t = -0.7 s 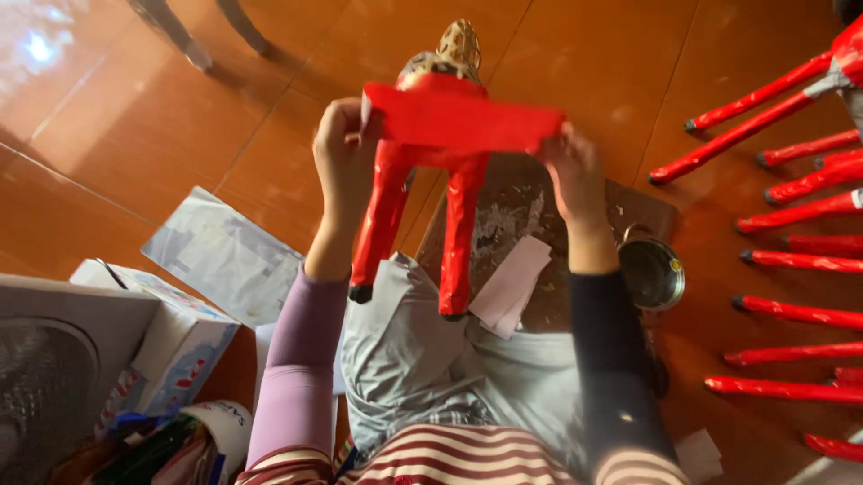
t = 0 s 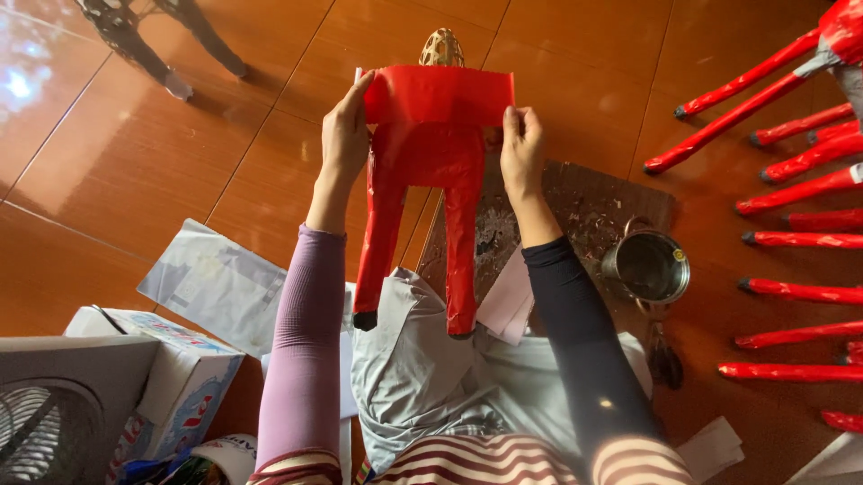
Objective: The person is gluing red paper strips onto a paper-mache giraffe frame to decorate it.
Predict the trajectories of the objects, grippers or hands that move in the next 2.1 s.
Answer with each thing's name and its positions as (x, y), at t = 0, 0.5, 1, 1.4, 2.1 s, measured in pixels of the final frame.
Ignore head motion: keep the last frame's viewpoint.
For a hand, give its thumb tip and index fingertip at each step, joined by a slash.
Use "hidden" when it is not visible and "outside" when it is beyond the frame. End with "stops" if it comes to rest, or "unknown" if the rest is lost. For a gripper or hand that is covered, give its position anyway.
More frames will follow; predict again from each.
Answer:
red paper-mache giraffe frame: (426, 154) (438, 145) (434, 146) (440, 147) (443, 148)
left hand: (362, 100)/(371, 70) (375, 108)/(379, 83) (378, 113)/(389, 100) (377, 123)/(400, 119) (359, 120)/(366, 99)
right hand: (510, 105)/(504, 120) (500, 116)/(501, 86) (494, 123)/(485, 101) (493, 137)/(490, 108) (498, 153)/(501, 124)

